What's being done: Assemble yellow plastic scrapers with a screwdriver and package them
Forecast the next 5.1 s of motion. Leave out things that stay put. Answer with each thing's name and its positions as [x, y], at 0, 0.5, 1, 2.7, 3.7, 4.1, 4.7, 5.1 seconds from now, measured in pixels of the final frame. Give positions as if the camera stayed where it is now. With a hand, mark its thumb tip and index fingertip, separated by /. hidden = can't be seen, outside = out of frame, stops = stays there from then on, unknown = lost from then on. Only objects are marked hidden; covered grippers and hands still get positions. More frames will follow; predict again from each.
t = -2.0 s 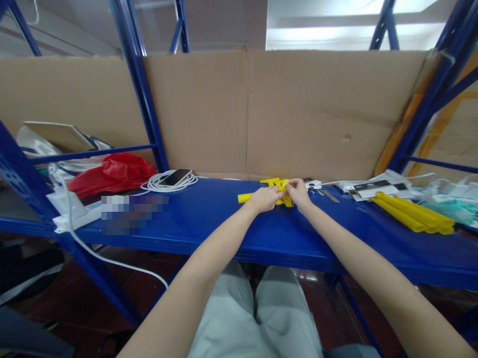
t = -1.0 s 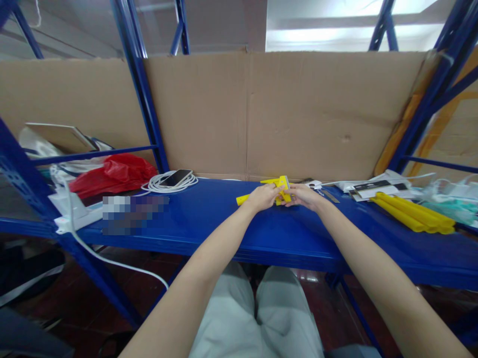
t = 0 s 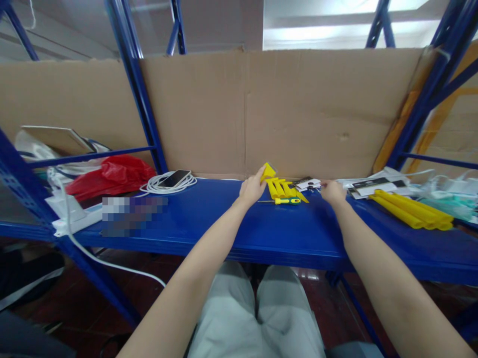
yellow plastic scraper: [261, 180] [258, 195] [263, 193] [261, 197] stops
left hand: [263, 181]/[265, 166] [266, 184]/[266, 183] [271, 184]/[274, 183] [275, 187]/[275, 186] [275, 193]/[277, 191] [276, 192]/[276, 190] stops
right hand: [320, 187]/[316, 186] [324, 196]/[320, 192] [325, 195]/[322, 193] [310, 192]/[309, 190] [282, 183]/[281, 187] [279, 184]/[280, 186] [279, 182]/[280, 177] [279, 182]/[280, 175]

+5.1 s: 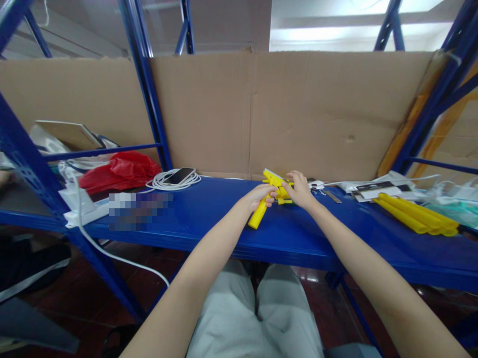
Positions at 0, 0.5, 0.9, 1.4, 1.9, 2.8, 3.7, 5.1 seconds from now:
green and yellow screwdriver: [286, 201] [286, 201] [287, 202] [288, 203] [288, 189] [296, 176] [293, 177] [292, 180]
left hand: [278, 190]/[278, 188] [270, 188]/[269, 185] [269, 187]/[267, 185] [270, 187]/[269, 185] [269, 187]/[268, 185] [268, 190]/[268, 188] stops
right hand: [282, 182]/[283, 175] [294, 195]/[294, 196] [295, 204]/[295, 195] [296, 207]/[296, 202] [290, 186]/[293, 185] [303, 166]/[305, 169] [299, 172]/[301, 168] [304, 165]/[302, 172]

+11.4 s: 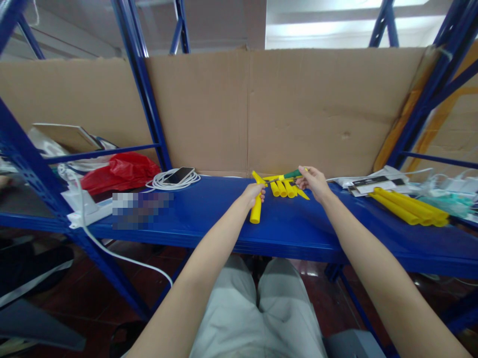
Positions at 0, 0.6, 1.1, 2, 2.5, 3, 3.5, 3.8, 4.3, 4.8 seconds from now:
green and yellow screwdriver: [287, 176] [287, 176] [286, 176] [287, 179] [286, 188] [278, 199] stops
left hand: [265, 187]/[266, 185] [264, 187]/[265, 185] [265, 186]/[265, 184] [264, 187]/[265, 185] [262, 186]/[262, 184] [262, 184]/[263, 183] [262, 185]/[263, 183] [262, 186]/[263, 182] [261, 187]/[261, 174] [262, 191]/[270, 183]
right hand: [297, 164]/[299, 171] [298, 164]/[296, 171] [296, 164]/[298, 173] [295, 167]/[299, 178] [291, 171]/[296, 180] [284, 200]/[288, 197] [287, 201]/[291, 199] [290, 195]/[293, 196] [297, 190]/[297, 194] [306, 190]/[304, 192]

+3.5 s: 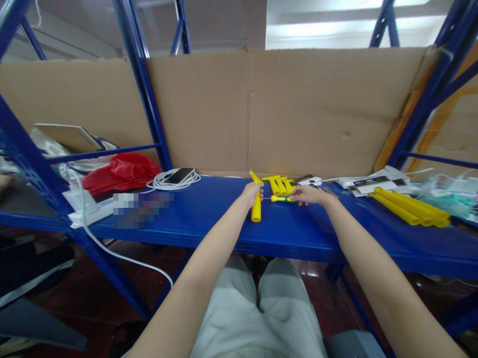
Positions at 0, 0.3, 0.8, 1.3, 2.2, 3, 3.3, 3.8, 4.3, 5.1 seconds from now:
left hand: [263, 185]/[263, 183] [262, 186]/[263, 183] [261, 187]/[261, 174] [263, 192]/[271, 183] [270, 197]/[276, 188] [272, 194]/[280, 185] [272, 193]/[281, 186] [271, 192]/[279, 185] stops
right hand: [287, 201]/[291, 199] [290, 195]/[294, 197] [298, 190]/[298, 194] [307, 190]/[304, 192] [317, 192]/[314, 189] [314, 193]/[312, 194] [311, 194]/[313, 192] [287, 180]/[287, 184] [282, 184]/[283, 188] [281, 183]/[282, 187]

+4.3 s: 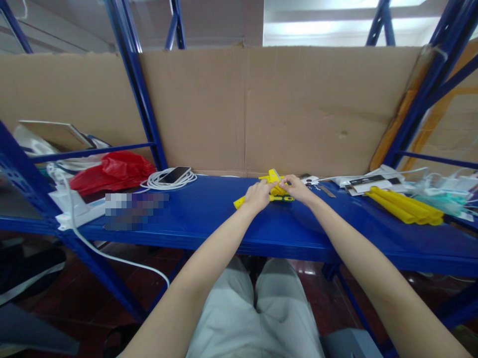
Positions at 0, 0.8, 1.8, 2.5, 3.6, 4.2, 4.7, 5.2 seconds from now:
thin metal blade strip: [277, 183] [276, 183] [275, 175] [275, 172] hidden hidden hidden hidden
left hand: [268, 190]/[276, 182] [267, 189]/[276, 182] [266, 187]/[273, 178] [266, 186]/[275, 173] [271, 184]/[265, 170] [272, 184]/[266, 171] [267, 183]/[264, 173] [272, 187]/[271, 178]
right hand: [280, 184]/[280, 187] [278, 183]/[279, 186] [280, 183]/[280, 178] [303, 178]/[299, 175] [321, 194]/[318, 187] [315, 192]/[315, 192] stops

